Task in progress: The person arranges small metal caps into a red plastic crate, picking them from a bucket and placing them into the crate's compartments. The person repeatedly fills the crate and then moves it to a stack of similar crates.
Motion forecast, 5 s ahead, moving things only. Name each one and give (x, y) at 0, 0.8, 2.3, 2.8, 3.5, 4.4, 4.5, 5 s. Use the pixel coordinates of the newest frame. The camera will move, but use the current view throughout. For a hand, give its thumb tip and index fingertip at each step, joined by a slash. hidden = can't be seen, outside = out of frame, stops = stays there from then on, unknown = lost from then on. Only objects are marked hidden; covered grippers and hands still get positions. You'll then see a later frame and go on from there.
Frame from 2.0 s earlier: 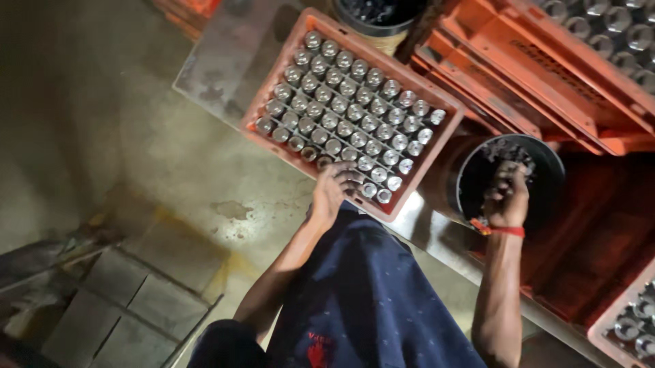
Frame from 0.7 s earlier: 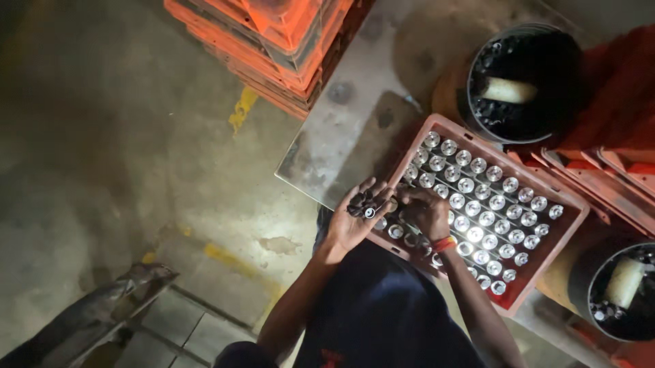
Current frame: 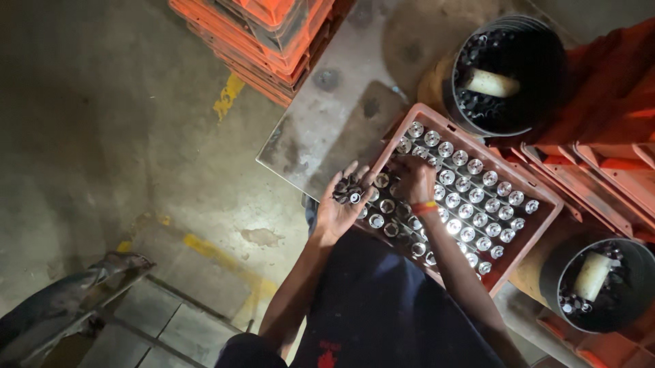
handful of small dark metal caps: (348, 191) (354, 188) (357, 196) (381, 214) (379, 208) (378, 207) (381, 208) (365, 205)
left hand: (337, 174)/(355, 162) (343, 171)/(364, 159) (346, 176)/(360, 184) (392, 201)/(393, 201) (380, 195)/(388, 188) (386, 194)/(391, 182) (394, 197)/(398, 190) (368, 187)/(375, 191)
right hand: (395, 163)/(396, 158) (406, 144)/(409, 140) (421, 123)/(425, 117) (395, 213)/(395, 206) (402, 187)/(402, 178) (404, 190)/(400, 181) (395, 203)/(392, 193) (421, 149)/(429, 146)

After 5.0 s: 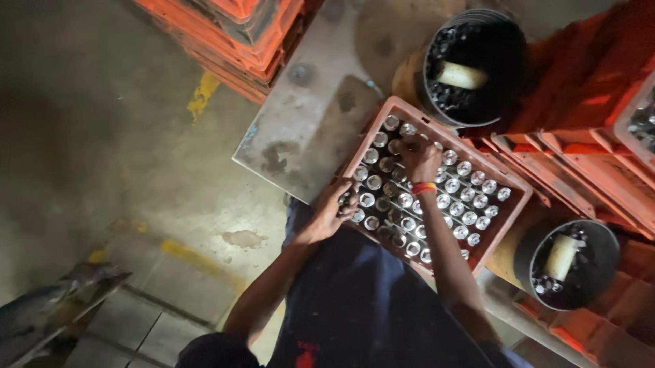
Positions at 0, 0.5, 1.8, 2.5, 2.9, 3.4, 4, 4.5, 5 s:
handful of small dark metal caps: (346, 200) (360, 204) (343, 200) (351, 208) (351, 208) (360, 207) (369, 205) (355, 205) (370, 209)
left hand: (348, 182)/(355, 185) (362, 183)/(365, 182) (348, 181)/(351, 188) (354, 187)/(355, 192) (356, 191)/(359, 194) (363, 190)/(372, 194) (375, 193)/(376, 199) (364, 190)/(366, 198) (378, 200)/(380, 197)
right hand: (398, 142)/(406, 140) (364, 209)/(368, 199) (411, 127)/(418, 126) (386, 207)/(390, 201) (390, 182)/(394, 178) (394, 192)/(398, 188) (382, 199)/(383, 185) (412, 153)/(411, 152) (381, 206)/(379, 196)

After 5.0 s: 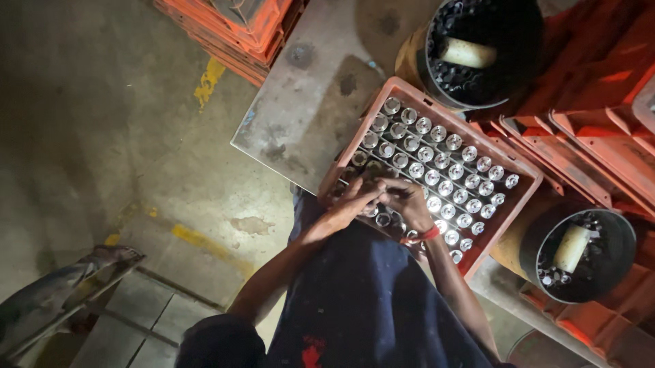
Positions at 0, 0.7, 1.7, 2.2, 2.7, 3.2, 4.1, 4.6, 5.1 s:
handful of small dark metal caps: (372, 196) (359, 191) (362, 194) (377, 215) (363, 202) (385, 208) (393, 204) hidden hidden
left hand: (381, 187)/(383, 183) (362, 175)/(369, 185) (344, 169)/(383, 171) (366, 184)/(391, 199) (350, 169)/(390, 179) (369, 167)/(416, 179) (375, 173)/(411, 189) (374, 179)/(400, 189) (365, 185)/(388, 192)
right hand: (383, 193)/(382, 183) (430, 124)/(437, 121) (402, 182)/(402, 176) (384, 231)/(389, 206) (414, 190)/(415, 186) (386, 222)/(388, 209) (405, 213)/(411, 201) (437, 209)/(438, 203) (523, 223)/(527, 216)

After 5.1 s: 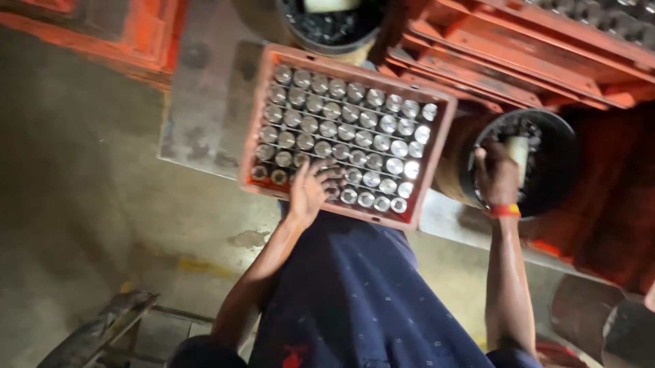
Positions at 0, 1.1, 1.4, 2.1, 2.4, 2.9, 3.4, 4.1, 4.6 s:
handful of small dark metal caps: hidden (479, 185) (386, 222) (366, 227) (356, 215) (334, 188) (351, 191) (347, 198) (376, 199)
left hand: (306, 161)/(334, 162) (320, 191)/(348, 189) (381, 199)/(398, 200) (353, 204)/(360, 202) (351, 194)/(360, 197) (332, 170)/(342, 179) (355, 176)/(358, 176) (352, 179)/(359, 187) (380, 181)/(379, 176)
right hand: (478, 153)/(481, 145) (500, 166)/(490, 161) (397, 201)/(394, 200) (366, 227)/(366, 212) (354, 210)/(356, 200) (396, 193)/(402, 187) (381, 177)/(384, 169) (400, 165)/(400, 163) (381, 193)/(384, 183)

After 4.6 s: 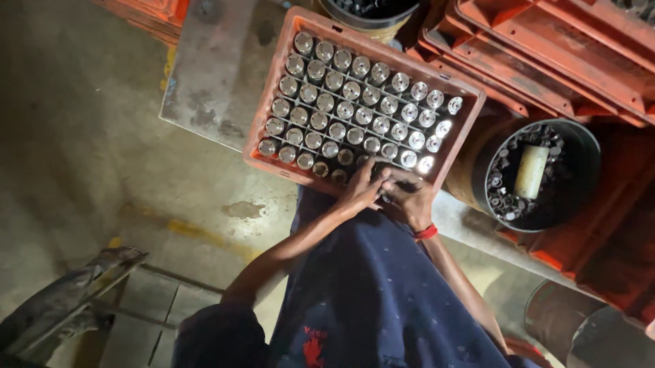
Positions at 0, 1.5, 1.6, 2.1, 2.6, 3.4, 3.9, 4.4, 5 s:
handful of small dark metal caps: (380, 188) (363, 186) (363, 187) (364, 183) (359, 177) (321, 151) (342, 164) (338, 160) (335, 169)
left hand: (387, 170)/(386, 164) (370, 169)/(373, 173) (374, 168)/(379, 173) (366, 167)/(375, 173) (365, 161)/(367, 163) (327, 133)/(335, 136) (341, 151)/(353, 147) (344, 145)/(349, 137) (339, 153)/(343, 154)
right hand: (387, 183)/(391, 173) (424, 179)/(421, 173) (417, 180)/(421, 173) (426, 177)/(432, 169) (417, 162)/(418, 157) (362, 105)/(367, 98) (387, 135)/(392, 132) (377, 117)/(381, 110) (385, 129)/(387, 125)

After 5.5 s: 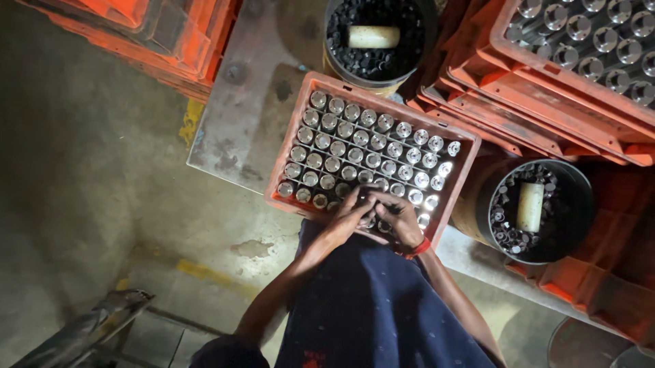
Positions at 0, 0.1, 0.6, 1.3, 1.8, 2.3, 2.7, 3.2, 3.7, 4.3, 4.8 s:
left hand: (371, 200)/(376, 188) (368, 195)/(378, 190) (329, 171)/(371, 166) (348, 180)/(389, 185) (345, 175)/(386, 176) (348, 175)/(384, 169) (328, 182)/(362, 177) (359, 199)/(358, 196) (343, 189)/(339, 182) (353, 185)/(347, 185) (375, 173)/(364, 170)
right hand: (377, 204)/(374, 193) (390, 198)/(391, 188) (405, 164)/(410, 160) (425, 193)/(429, 188) (420, 177)/(424, 170) (413, 202)/(418, 197) (439, 179)/(449, 176) (493, 196)/(499, 187) (459, 190)/(467, 179) (472, 189)/(477, 169) (466, 176)/(470, 154)

